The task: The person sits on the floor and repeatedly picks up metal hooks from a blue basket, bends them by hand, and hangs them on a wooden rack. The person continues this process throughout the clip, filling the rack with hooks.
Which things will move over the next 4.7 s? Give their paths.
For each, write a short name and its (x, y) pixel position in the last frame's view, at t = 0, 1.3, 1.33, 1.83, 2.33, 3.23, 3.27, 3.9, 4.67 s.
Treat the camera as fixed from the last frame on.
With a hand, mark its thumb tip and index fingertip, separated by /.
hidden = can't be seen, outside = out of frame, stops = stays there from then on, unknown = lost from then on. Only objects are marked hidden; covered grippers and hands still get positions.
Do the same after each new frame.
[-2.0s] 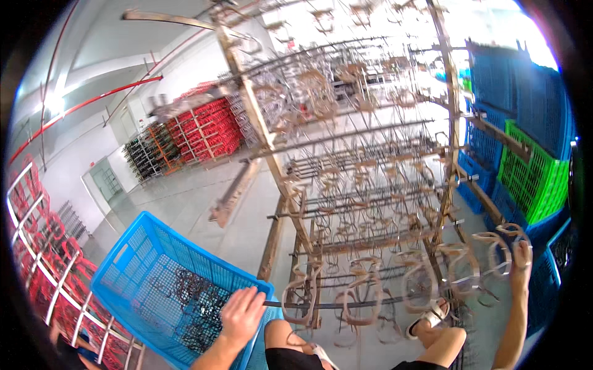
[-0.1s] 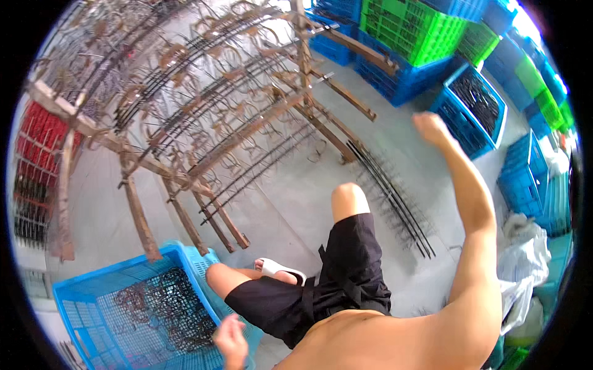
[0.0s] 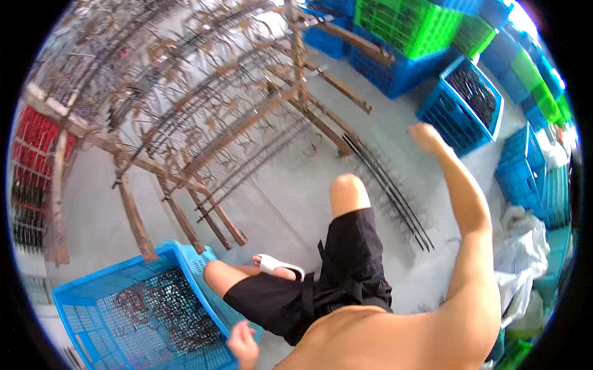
spiked metal rod: (258, 168) (271, 159) (272, 158) (295, 182) (292, 185) (266, 184) (267, 184) (281, 181) (281, 181)
bunch of eyeglass frames: hidden hidden hidden hidden hidden hidden hidden (181, 280) (187, 310)
left hand: (243, 332)/(249, 332) (207, 230)/(215, 226) (205, 227)/(213, 222) (213, 229)/(217, 227) (231, 242)/(235, 236) (213, 230)/(221, 231) (206, 237)/(215, 238) (184, 284)/(180, 284) (208, 314)/(186, 314)
right hand: (419, 116)/(420, 125) (312, 131)/(313, 134) (311, 131)/(312, 134) (338, 146)/(338, 148) (358, 115)/(357, 117) (351, 109)/(352, 117) (355, 109)/(355, 117) (310, 224)/(307, 210) (184, 291)/(190, 296)

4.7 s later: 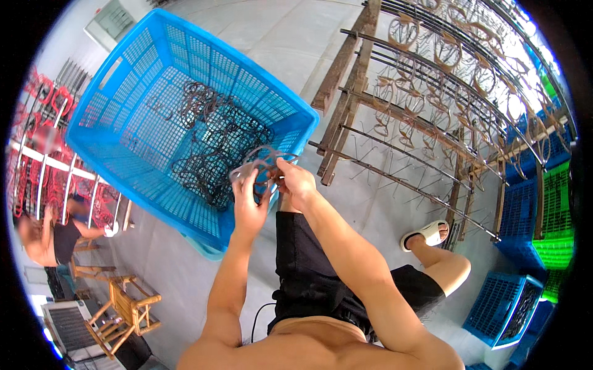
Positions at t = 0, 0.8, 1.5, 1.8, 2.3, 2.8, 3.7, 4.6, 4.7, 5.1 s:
bunch of eyeglass frames: (257, 169) (228, 164) (224, 165) (218, 157) (219, 162) (224, 162) (315, 230) (363, 236) (363, 237) (348, 242)
brown eyeglass frame: hidden (516, 248) (488, 218) (488, 218) (487, 215) (481, 214) (492, 223) stops
brown eyeglass frame: hidden hidden hidden hidden hidden hidden (394, 190) (478, 209) (478, 207) (477, 204)
left hand: (266, 193)/(255, 171) (230, 157)/(234, 157) (218, 159)/(216, 161) (203, 158)/(195, 149) (207, 153)/(208, 149) (207, 146)/(206, 139) (285, 199)/(286, 194) (349, 233)/(353, 221) (352, 230)/(355, 219) (338, 217)/(340, 210)
right hand: (279, 156)/(273, 164) (500, 255)/(497, 252) (494, 230)/(491, 228) (493, 230)/(490, 228) (494, 226)/(489, 225) (488, 224)/(484, 221) (389, 203)/(385, 198) (478, 217)/(473, 217) stops

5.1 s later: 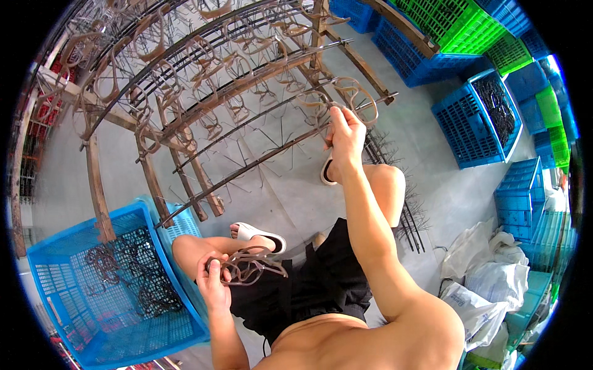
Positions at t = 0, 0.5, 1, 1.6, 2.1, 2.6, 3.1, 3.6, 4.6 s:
bunch of eyeglass frames: (246, 266) (235, 254) (235, 255) (256, 244) (236, 259) (214, 254) (213, 254) (229, 254) (213, 256)
brown eyeglass frame: hidden hidden hidden (271, 206) (293, 128) (282, 125) (273, 129) (283, 127) (281, 138)
left hand: (215, 262)/(213, 253) (219, 262)/(222, 259) (212, 262)/(223, 257) (251, 257)/(255, 244) (235, 268)/(233, 254) (212, 262)/(202, 250) (200, 260)/(201, 256) (200, 262)/(205, 258) (197, 264)/(199, 257)
right hand: (334, 109)/(328, 114) (327, 114)/(325, 115) (331, 109)/(326, 112) (275, 235)/(279, 209) (302, 126)/(297, 136) (298, 122)/(295, 134) (281, 130)/(282, 136) (285, 131)/(290, 127) (255, 146)/(252, 158)

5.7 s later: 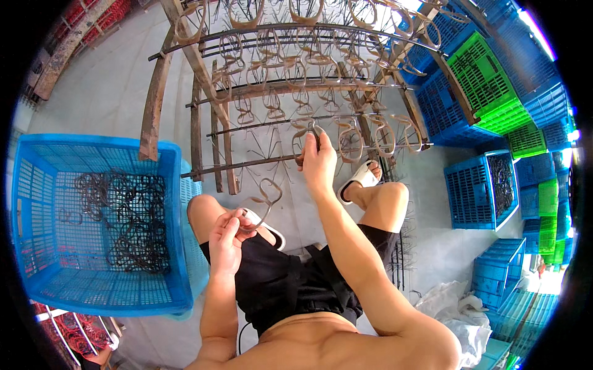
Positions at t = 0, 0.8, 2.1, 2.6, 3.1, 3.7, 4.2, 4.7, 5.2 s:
brown eyeglass frame: (306, 136) (307, 148) stops
brown eyeglass frame: (261, 205) (274, 145) (261, 146) (264, 155) stops
bunch of eyeglass frames: hidden hidden hidden hidden (162, 206) (138, 225) (128, 225) (168, 194) (179, 180)
brown eyeglass frame: hidden hidden hidden hidden hidden hidden (155, 220) (207, 187) (234, 152)
left hand: (233, 220)/(241, 213) (255, 166)/(250, 155) (252, 158)/(258, 161) (177, 194)/(183, 204) (169, 209)/(168, 212) (138, 232)/(144, 231) (116, 255)/(118, 250) (170, 219)/(165, 209) (182, 190)/(189, 179)
right hand: (309, 137)/(309, 144) (287, 147)/(284, 148) (272, 149)/(272, 156) (287, 159)/(284, 159) (300, 185)/(307, 174) (166, 220)/(161, 187) (164, 231)/(158, 219) (232, 187)/(235, 194) (245, 153)/(240, 165)

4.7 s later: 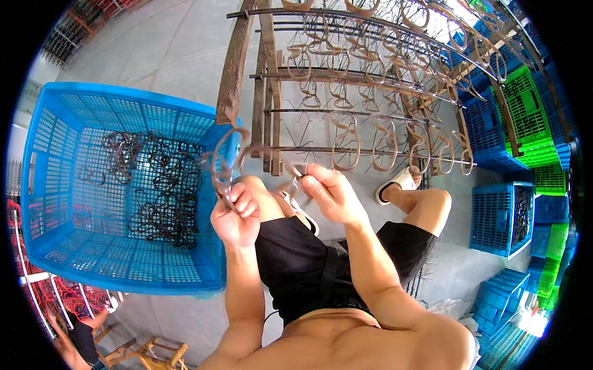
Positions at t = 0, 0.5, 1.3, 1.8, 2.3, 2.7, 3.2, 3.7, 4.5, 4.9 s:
bunch of eyeglass frames: (227, 166) (238, 153) (240, 154) (242, 153) (243, 152) (245, 158) (245, 142) (225, 171) (363, 233) hidden
brown eyeglass frame: (278, 166) (305, 134) (284, 136) (288, 134) (288, 134) (300, 138) (294, 144) (290, 156) (365, 160) (365, 160)
brown eyeglass frame: hidden hidden hidden hidden hidden hidden hidden hidden (418, 252) (482, 170)
left hand: (224, 194)/(222, 182) (241, 164)/(248, 153) (242, 157)/(258, 148) (246, 155)/(265, 147) (248, 155)/(266, 148) (256, 162)/(267, 156) (269, 144)/(273, 135) (248, 179)/(253, 169) (354, 233)/(351, 251) (293, 242)/(299, 215)
right hand: (308, 171)/(308, 179) (318, 138)/(309, 148) (286, 142)/(286, 143) (289, 139)/(289, 145) (290, 141)/(294, 133) (301, 152)/(301, 154) (293, 160)/(295, 162) (289, 181)/(296, 176) (412, 244)/(412, 240) (485, 172)/(482, 169)

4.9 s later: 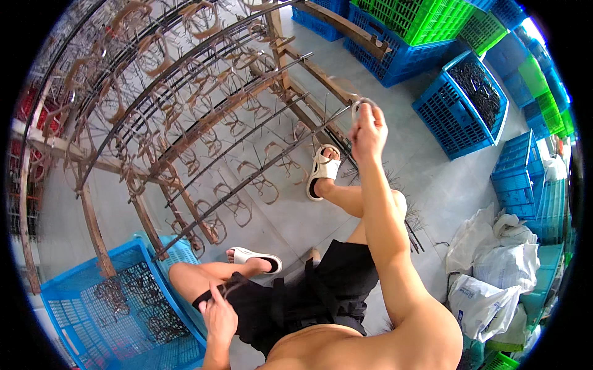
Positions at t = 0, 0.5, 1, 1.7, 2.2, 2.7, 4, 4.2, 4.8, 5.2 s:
brown eyeglass frame: (359, 109) (324, 105) (320, 107) (324, 109) (317, 115) stops
brown eyeglass frame: (227, 287) (227, 301) (238, 284) (262, 260) (230, 259) (347, 152) (292, 127) (284, 136) (292, 132) (272, 154)
bunch of eyeglass frames: hidden hidden hidden hidden hidden hidden (159, 321) (165, 314) (172, 310) (158, 308)
left hand: (226, 303)/(212, 283) (226, 312)/(224, 309) (230, 296)/(227, 289) (244, 272)/(246, 265) (226, 262)/(222, 259) (179, 302)/(174, 311) (156, 323)/(156, 325) (164, 315)/(156, 312) (175, 314)/(165, 303) (165, 312)/(161, 307)
right hand: (367, 105)/(362, 106) (347, 106)/(344, 111) (339, 106)/(335, 110) (345, 106)/(345, 106) (243, 246)/(251, 218) (356, 145)/(353, 137) (312, 124)/(307, 129) (295, 133)/(292, 136) (302, 122)/(302, 126) (260, 179)/(271, 158)

